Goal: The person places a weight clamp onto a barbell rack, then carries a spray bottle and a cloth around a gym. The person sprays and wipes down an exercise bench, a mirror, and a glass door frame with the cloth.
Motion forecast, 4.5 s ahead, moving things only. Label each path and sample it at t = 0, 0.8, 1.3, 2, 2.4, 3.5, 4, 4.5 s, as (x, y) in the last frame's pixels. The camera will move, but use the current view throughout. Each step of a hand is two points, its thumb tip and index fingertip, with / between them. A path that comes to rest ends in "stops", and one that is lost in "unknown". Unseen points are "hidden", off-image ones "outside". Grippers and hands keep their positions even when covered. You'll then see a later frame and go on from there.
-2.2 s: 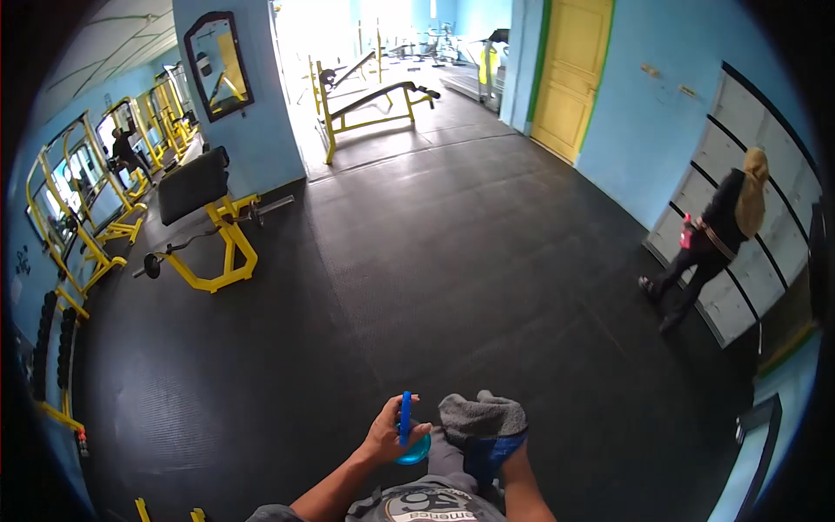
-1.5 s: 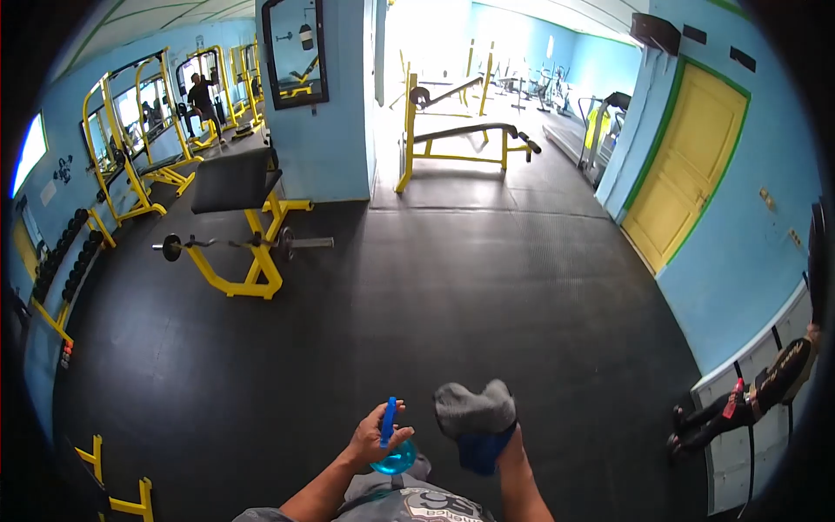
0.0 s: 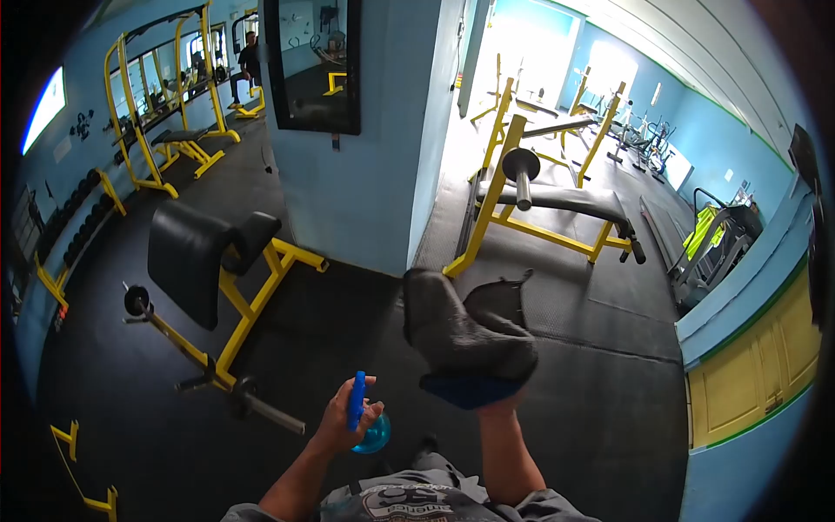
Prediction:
blue spray bottle: (365, 420) (342, 157) (311, 39) (310, 27) (302, 47) (310, 77) stops
blue and gray cloth: (470, 339) (394, 147) (371, 39) outside outside outside outside (302, 10)
left hand: (379, 412)/(367, 384) (351, 150)/(343, 135) (322, 21)/(319, 19) (316, 11)/(313, 10) (308, 31)/(305, 31) (322, 68)/(322, 58) stops
right hand: (530, 361)/(500, 329) (422, 144)/(403, 133) (370, 41)/(380, 32) outside outside outside outside (289, 21)/(282, 9)

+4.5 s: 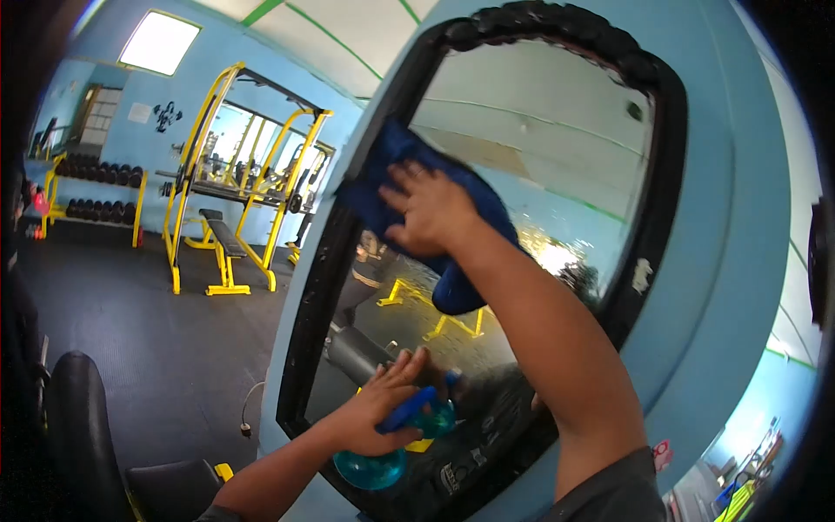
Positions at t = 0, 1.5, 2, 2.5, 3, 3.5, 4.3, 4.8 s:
blue spray bottle: (378, 446) (376, 513) outside outside outside outside stops
blue and gray cloth: (437, 215) (525, 261) (437, 428) (407, 383) (421, 256) (352, 400) (363, 352) (368, 458)
left hand: (414, 437)/(425, 403) (408, 493)/(409, 472) outside/(381, 496) outside/(378, 506) outside outside outside outside
right hand: (395, 226)/(395, 182) (484, 241)/(516, 182) (400, 430)/(399, 377) (374, 400)/(365, 355) (376, 245)/(391, 193) (313, 398)/(319, 363) (325, 355)/(330, 310) (344, 467)/(329, 450)

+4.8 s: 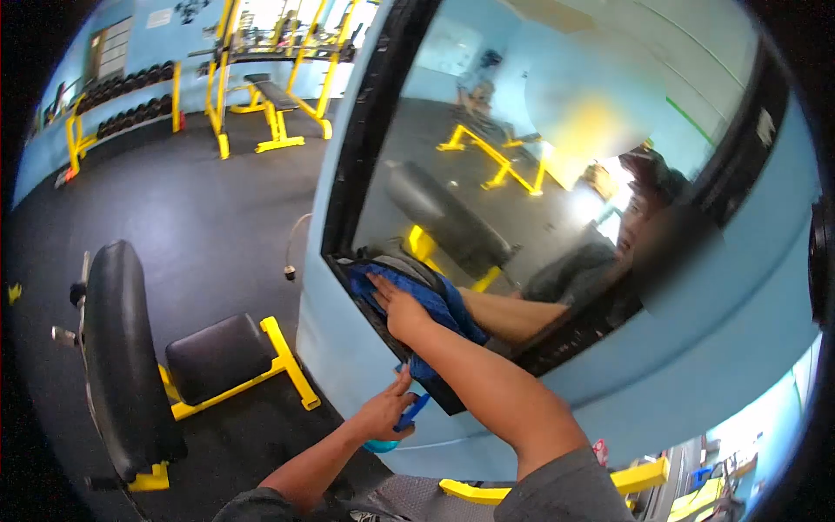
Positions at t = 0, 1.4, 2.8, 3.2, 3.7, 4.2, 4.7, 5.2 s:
blue spray bottle: (390, 431) (390, 430) (385, 428) (386, 429) (381, 428) (369, 440) (361, 442) outside
blue and gray cloth: (417, 300) (638, 127) (700, 34) (665, 125) (458, 344) (405, 396) (564, 446) (423, 509)
left hand: (411, 427)/(416, 401) (411, 428)/(414, 403) (406, 429)/(410, 402) (405, 429)/(409, 405) (402, 428)/(409, 402) (410, 427)/(418, 397) (381, 439)/(390, 417) outside/(411, 509)
right hand: (391, 309)/(377, 289) (647, 84)/(660, 54) unknown

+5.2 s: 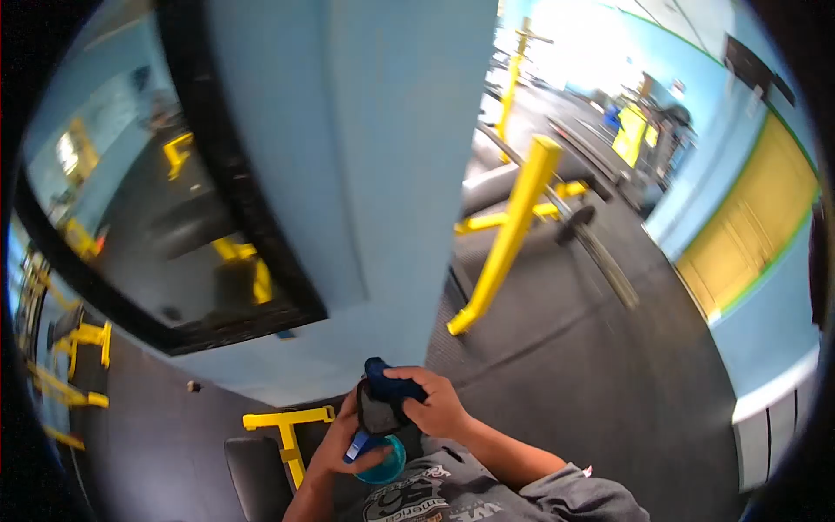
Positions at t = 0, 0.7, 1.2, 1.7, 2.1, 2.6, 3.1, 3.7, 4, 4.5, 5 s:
blue spray bottle: (376, 457) (584, 436) (659, 423) (702, 395) (705, 330) (698, 256) (671, 214) (649, 172) (631, 154) (602, 120) (575, 98)
blue and gray cloth: (385, 395) (590, 413) (663, 420) (702, 396) (720, 332) (712, 250) (690, 214) (667, 170) (644, 145) (613, 123) (576, 96)
left hand: (384, 449)/(383, 404) (594, 432)/(604, 412) (666, 428)/(671, 413) (706, 402)/(714, 394) (712, 334)/(716, 333) (702, 254)/(697, 247) (676, 213)/(670, 207) (651, 172)/(646, 168) (632, 153)/(627, 149) (604, 119)/(599, 117) (574, 97)/(569, 96)
right hand: (409, 398)/(393, 373) (588, 416)/(598, 406) (655, 430)/(654, 429) (695, 393)/(693, 389) (717, 329)/(716, 326) (706, 246)/(702, 242) (684, 209)/(685, 209) (659, 164)/(659, 164) (638, 142)/(638, 142) (608, 122)/(608, 121) (573, 97)/(573, 94)

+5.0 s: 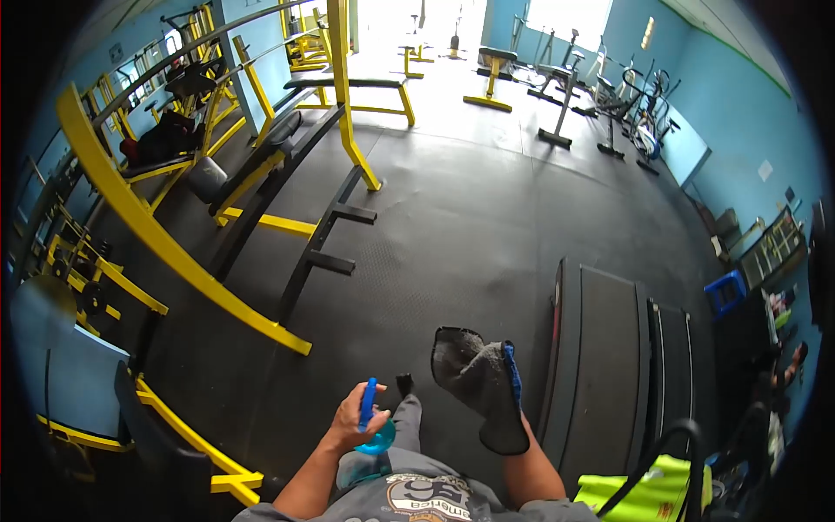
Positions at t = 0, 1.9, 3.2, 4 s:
blue spray bottle: (372, 425) (464, 66) (416, 31) (385, 27)
blue and gray cloth: (483, 382) (490, 66) (433, 31) (401, 27)
left hand: (391, 414)/(382, 389) (469, 65)/(464, 65) (418, 31)/(413, 31) (387, 27)/(384, 27)
right hand: (472, 371)/(476, 367) (486, 66)/(488, 61) (431, 29)/(427, 30) (401, 26)/(397, 25)

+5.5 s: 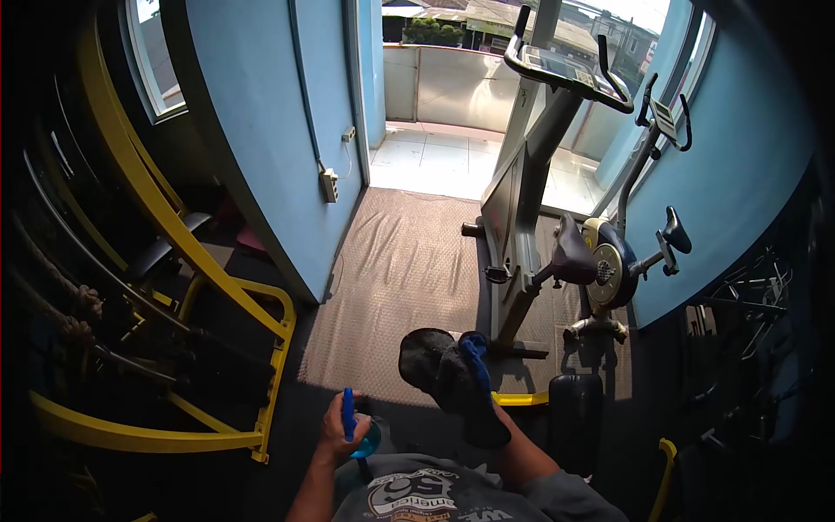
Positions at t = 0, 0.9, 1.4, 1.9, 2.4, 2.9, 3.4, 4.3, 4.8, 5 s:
blue spray bottle: (359, 431) (389, 164) (409, 115) (436, 86) (463, 78) (452, 81) (444, 76) (420, 60) (399, 63) (390, 64)
blue and gray cloth: (453, 378) (444, 167) (464, 122) (516, 98) (548, 126) (535, 106) (503, 93) (445, 68) (420, 65) (412, 73)
sliding glass door: (568, 130) (568, 130) (568, 130) (568, 130) (568, 130) (579, 95) (560, 79) (507, 47) (454, 45) (437, 49)
left hand: (368, 421)/(356, 396) (397, 162)/(395, 151) (414, 115)/(412, 109) (443, 88)/(445, 83) (467, 79)/(471, 77) (458, 81)/(460, 80) (450, 77)/(452, 74) (425, 61)/(427, 56) (403, 64)/(400, 59) (394, 64)/(386, 59)
right hand: (464, 351)/(440, 347) (450, 149)/(436, 146) (474, 113)/(463, 112) (526, 91)/(522, 89) (562, 118)/(563, 120) (546, 95)/(549, 101) (509, 87)/(518, 88) (444, 68)/(446, 66) (419, 67)/(419, 63) (413, 72)/(411, 72)

